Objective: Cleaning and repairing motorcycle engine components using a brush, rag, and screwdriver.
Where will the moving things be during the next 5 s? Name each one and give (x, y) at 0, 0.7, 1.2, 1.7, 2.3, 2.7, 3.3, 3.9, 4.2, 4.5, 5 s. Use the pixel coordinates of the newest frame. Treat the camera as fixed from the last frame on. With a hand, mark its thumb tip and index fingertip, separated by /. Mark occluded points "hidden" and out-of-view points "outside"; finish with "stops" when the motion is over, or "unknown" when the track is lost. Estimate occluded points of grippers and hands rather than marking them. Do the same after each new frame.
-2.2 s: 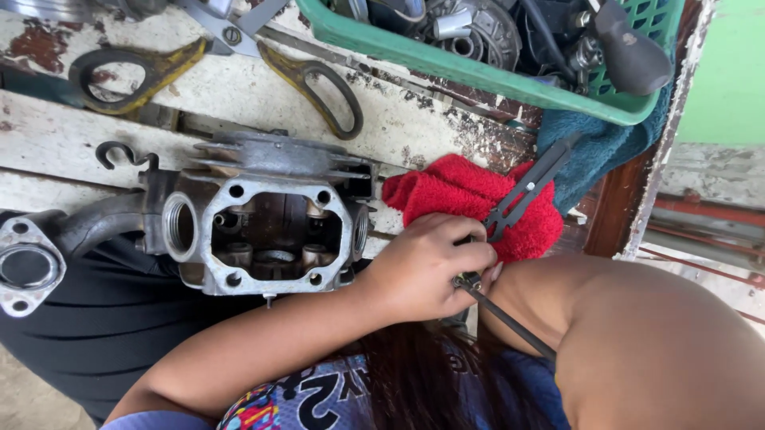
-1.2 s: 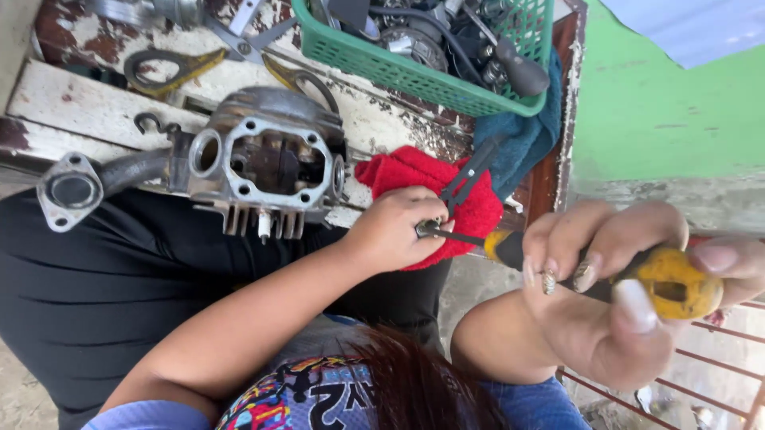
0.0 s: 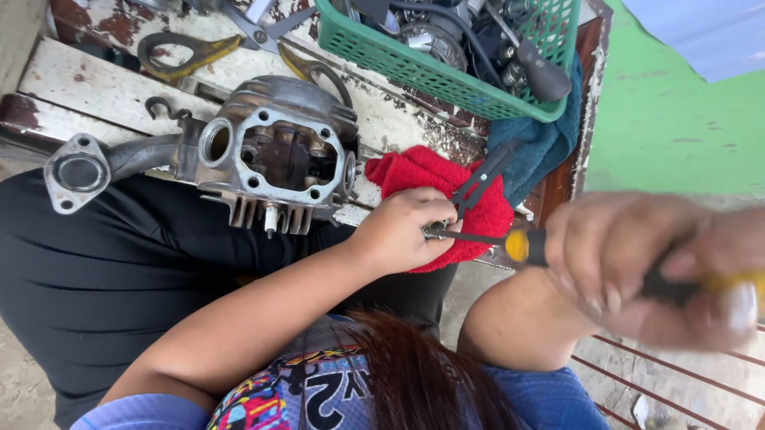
yellow and black screwdriver: (598, 263) (602, 280) (507, 246) (492, 260) (480, 273) (474, 280) (475, 324) (639, 328) (642, 294) (638, 331) (645, 307)
small metal engine part: (435, 228) (431, 227) (427, 244) (423, 258) (415, 263) (424, 271) (433, 250) (430, 240) stops
left hand: (445, 237)/(450, 228) (446, 235)/(449, 226) (424, 246)/(438, 197) (396, 298)/(403, 291) (430, 266)/(438, 257) (440, 272)/(449, 262) (448, 251)/(449, 244) (443, 248)/(444, 240) stops
right hand: (716, 308)/(690, 278) (664, 370)/(649, 324) (512, 285)/(504, 252) (422, 283)/(445, 266) (496, 351)/(510, 318) (556, 373)/(546, 330) (516, 357)/(513, 360) (727, 422)/(686, 360) outside/(715, 276) (647, 352)/(680, 341) (732, 375)/(683, 319)

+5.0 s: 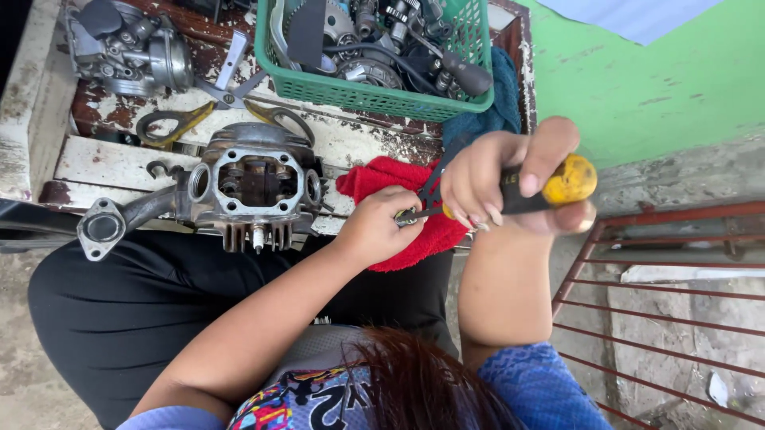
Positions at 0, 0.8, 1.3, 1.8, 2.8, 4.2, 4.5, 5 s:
yellow and black screwdriver: (512, 193) (538, 240) (528, 208) (498, 173) (505, 192) (506, 196) (511, 178) (508, 184)
right hand: (582, 225)/(539, 194) (550, 289)/(527, 251) (624, 247)/(601, 159) (548, 198)/(513, 139) (588, 229)/(489, 192) (557, 200)/(595, 181) (614, 189)/(590, 155) (588, 202)/(587, 169)

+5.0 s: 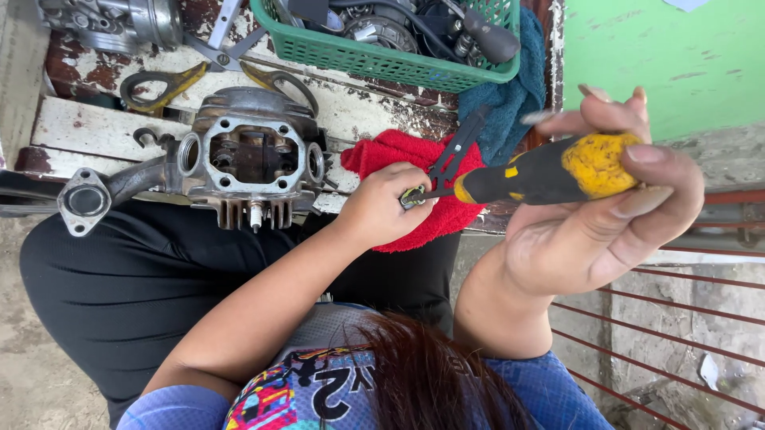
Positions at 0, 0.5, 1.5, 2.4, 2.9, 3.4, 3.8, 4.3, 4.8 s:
yellow and black screwdriver: (538, 174) (541, 188) (534, 127) (528, 171) (515, 189) (508, 199) (511, 201) (519, 194) (530, 157)
small metal engine part: (412, 197) (411, 198) (411, 197) (406, 195) (401, 192) (401, 191) (399, 192) (399, 188) (381, 182)
left hand: (426, 205)/(425, 194) (427, 205)/(425, 195) (429, 202)/(424, 195) (426, 200)/(424, 194) (421, 197)/(417, 193) (419, 197)/(415, 192) (419, 198)/(414, 194) (419, 198)/(413, 185) (400, 194)/(391, 165)
right hand: (634, 200)/(634, 160) (646, 226)/(655, 165) (613, 125)/(656, 83) (548, 141)/(670, 129) (547, 143)/(648, 138) (519, 151)/(602, 156) (565, 167)/(606, 163) (552, 156)/(604, 128) (513, 129)/(620, 89)

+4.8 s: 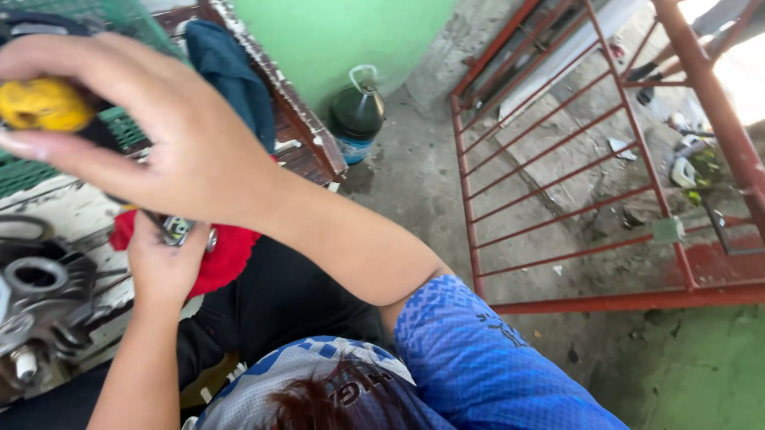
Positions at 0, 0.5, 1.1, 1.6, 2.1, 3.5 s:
yellow and black screwdriver: (84, 131) (99, 136) (109, 138) (112, 137) (115, 135) (99, 129)
right hand: (53, 121)/(33, 33) (64, 103)/(53, 23) (70, 104)/(62, 35) (75, 100)/(71, 38) (79, 96)/(74, 37) (70, 95)/(73, 49)

